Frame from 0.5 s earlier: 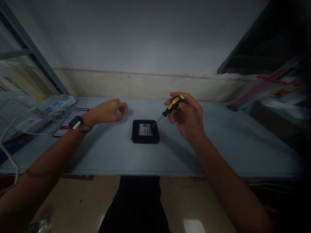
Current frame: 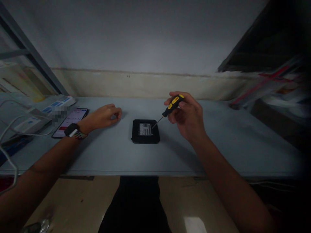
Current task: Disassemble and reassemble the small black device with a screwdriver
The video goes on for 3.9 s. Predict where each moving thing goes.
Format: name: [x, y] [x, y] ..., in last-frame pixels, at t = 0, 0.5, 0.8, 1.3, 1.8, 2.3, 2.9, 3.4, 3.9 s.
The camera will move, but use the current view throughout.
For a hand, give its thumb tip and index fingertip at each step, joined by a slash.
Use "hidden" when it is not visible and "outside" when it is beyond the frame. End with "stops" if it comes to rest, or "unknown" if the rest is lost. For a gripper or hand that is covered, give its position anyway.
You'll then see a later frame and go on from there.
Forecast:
yellow and black screwdriver: [168, 109] [168, 110] [168, 110] [167, 111] [167, 111] [166, 111] [155, 117] stops
black device body with green circuit board: [145, 133] [145, 133] [145, 133] [145, 133] [145, 133] [145, 133] [146, 133] [152, 134] [152, 134]
black device cover with white label: [145, 130] [145, 130] [145, 130] [145, 130] [145, 130] [145, 130] [146, 131] [152, 132] [152, 132]
left hand: [117, 118]/[118, 119] [117, 118]/[117, 118] [117, 117]/[116, 118] [118, 118]/[116, 119] [119, 118]/[116, 119] [118, 116]/[117, 116] [143, 145]/[150, 125] [150, 148]/[154, 127] [151, 147]/[154, 127]
right hand: [176, 100]/[171, 96] [175, 100]/[170, 96] [175, 101]/[169, 96] [174, 101]/[168, 97] [174, 101]/[168, 97] [174, 102]/[167, 97] [158, 117]/[153, 108] stops

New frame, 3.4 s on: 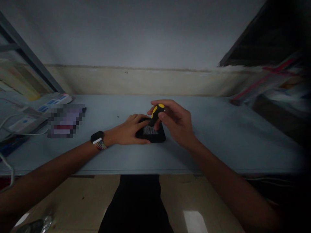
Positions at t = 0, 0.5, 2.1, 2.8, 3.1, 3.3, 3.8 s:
yellow and black screwdriver: [155, 115] [156, 114] [148, 126] stops
black device body with green circuit board: [151, 132] [151, 132] [156, 137] stops
black device cover with white label: [151, 130] [151, 130] [155, 135] stops
left hand: [149, 146]/[153, 125] [150, 146]/[154, 125] [156, 151]/[158, 131] [157, 151]/[159, 127] stops
right hand: [156, 115]/[151, 105] [157, 114]/[153, 105] [154, 126]/[150, 123] [146, 125]/[148, 122] [153, 123]/[149, 119] [152, 121]/[153, 120] [146, 125]/[152, 117]

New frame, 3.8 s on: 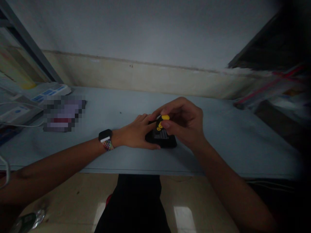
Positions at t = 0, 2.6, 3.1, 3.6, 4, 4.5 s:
right hand: [158, 124]/[164, 115] [161, 124]/[162, 114] [164, 123]/[157, 110] [166, 118]/[156, 112] [156, 127]/[161, 110] [166, 118]/[154, 112]

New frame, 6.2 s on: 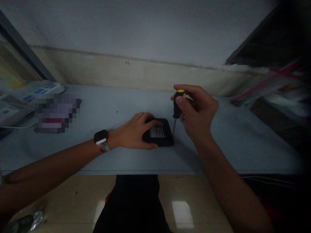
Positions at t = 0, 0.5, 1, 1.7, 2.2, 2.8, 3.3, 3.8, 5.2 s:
yellow and black screwdriver: [177, 109] [169, 117] [169, 122] stops
red and blue screwdriver: hidden hidden [192, 122] [171, 163] [169, 163] [158, 159] [154, 165] [152, 163] hidden
left hand: [156, 148]/[162, 124] [150, 139]/[157, 124] [149, 134]/[158, 125] [149, 135]/[160, 127] [150, 136]/[161, 128] [150, 135]/[161, 128] [144, 139]/[161, 128] [142, 146]/[160, 126] [142, 146]/[158, 126]
right hand: [175, 96]/[173, 88] [160, 111]/[160, 108] [186, 121]/[188, 120] [164, 161]/[163, 161] [161, 158]/[163, 161] [154, 155]/[157, 158] [153, 167]/[152, 169] [152, 166]/[150, 172] unknown

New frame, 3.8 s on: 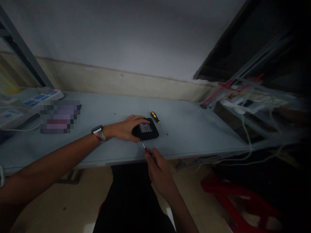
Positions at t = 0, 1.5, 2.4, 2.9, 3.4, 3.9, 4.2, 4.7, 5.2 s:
red and blue screwdriver: [147, 151] hidden [156, 150] [158, 152] [174, 146] [171, 132] [169, 134] stops

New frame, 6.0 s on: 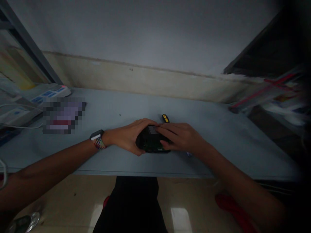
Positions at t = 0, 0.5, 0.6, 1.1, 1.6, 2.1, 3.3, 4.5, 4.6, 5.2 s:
yellow and black screwdriver: [166, 120] [166, 120] [166, 120] [166, 120] [166, 120] [166, 120] [166, 120] [170, 122] [170, 122] [182, 120]
red and blue screwdriver: [188, 153] [188, 153] [188, 153] [188, 153] [188, 153] [188, 153] [188, 153] [188, 153] [188, 153] [197, 138]
black device body with green circuit board: [154, 143] [154, 142] [156, 140] [157, 137] [159, 138] [157, 136] [155, 136] [151, 133] stops
black device cover with white label: [155, 132] [155, 131] [161, 128] [160, 115] [140, 107] [125, 115] [146, 106] stops
left hand: [142, 153]/[160, 126] [143, 154]/[160, 127] [144, 155]/[160, 127] [147, 154]/[158, 118] [150, 155]/[163, 127] [152, 160]/[170, 142] [149, 154]/[161, 147] [138, 120]/[145, 118] [137, 119]/[144, 117] [139, 122]/[145, 121]
right hand: [159, 139]/[155, 134] [164, 138]/[158, 135] [164, 132]/[158, 129] [163, 115]/[164, 113] [142, 96]/[142, 96] [123, 111]/[122, 110] [148, 99]/[148, 100] [162, 122]/[166, 118] [164, 125]/[165, 119] [179, 121]/[177, 115]

